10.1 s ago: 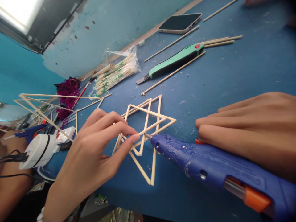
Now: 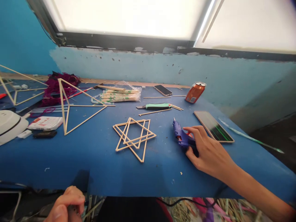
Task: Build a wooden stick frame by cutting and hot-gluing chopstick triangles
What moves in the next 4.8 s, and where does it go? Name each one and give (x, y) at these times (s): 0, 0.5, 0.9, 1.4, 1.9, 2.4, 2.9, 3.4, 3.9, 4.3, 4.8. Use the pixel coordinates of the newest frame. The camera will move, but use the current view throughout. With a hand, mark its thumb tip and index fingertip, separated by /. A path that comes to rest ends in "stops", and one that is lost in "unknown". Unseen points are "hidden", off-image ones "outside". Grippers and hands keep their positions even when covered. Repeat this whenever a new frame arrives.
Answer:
wooden stick star frame: (135, 136) (135, 136) (135, 136) (135, 136) (133, 134) (133, 134) (133, 135) (132, 134) (133, 136) (133, 135) (135, 116)
right hand: (189, 145)/(184, 131) (196, 145)/(189, 134) (197, 144)/(190, 135) (195, 144)/(190, 136) (194, 144)/(190, 136) (194, 143)/(190, 136) (171, 135)/(166, 135) (154, 118)/(151, 120) (150, 122)/(149, 122) (150, 123)/(149, 123) (155, 102)/(156, 102)

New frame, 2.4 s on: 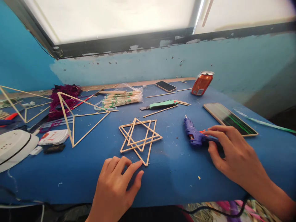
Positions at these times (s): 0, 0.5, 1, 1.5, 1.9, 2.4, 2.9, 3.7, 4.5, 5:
wooden stick star frame: (140, 138) (140, 139) (139, 138) (140, 140) (140, 139) (139, 120) (139, 104) (137, 105) (129, 109) (127, 108)
left hand: (138, 169)/(143, 165) (117, 128)/(118, 126) (119, 126)/(119, 126) (120, 130)/(121, 127) (119, 130)/(119, 127) (119, 120)/(121, 121) (124, 103)/(123, 105) (122, 104)/(124, 103) (113, 103)/(116, 100) (113, 103)/(115, 102)
right hand: (210, 142)/(204, 134) (182, 137)/(176, 137) (160, 118)/(157, 121) (156, 123)/(155, 123) (156, 124)/(155, 124) (159, 102)/(160, 101) (158, 89)/(160, 91) (157, 89)/(155, 87) (143, 98)/(141, 100) (140, 112)/(139, 108)

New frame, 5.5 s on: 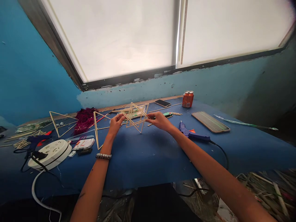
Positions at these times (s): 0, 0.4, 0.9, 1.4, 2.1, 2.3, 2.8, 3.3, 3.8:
wooden stick star frame: (136, 117) (136, 119) (137, 120) (142, 135) stops
left hand: (126, 116)/(126, 115) (126, 117)/(127, 116) (126, 117)/(126, 117) (120, 118)/(121, 126) (127, 119)/(128, 123) stops
right hand: (145, 119)/(148, 123) (145, 121)/(148, 124) (148, 117)/(151, 122) (150, 116)/(155, 125) (153, 117)/(150, 118) (154, 122)/(151, 123) (154, 124)/(152, 124) (149, 121)/(149, 121) (149, 116)/(147, 110)

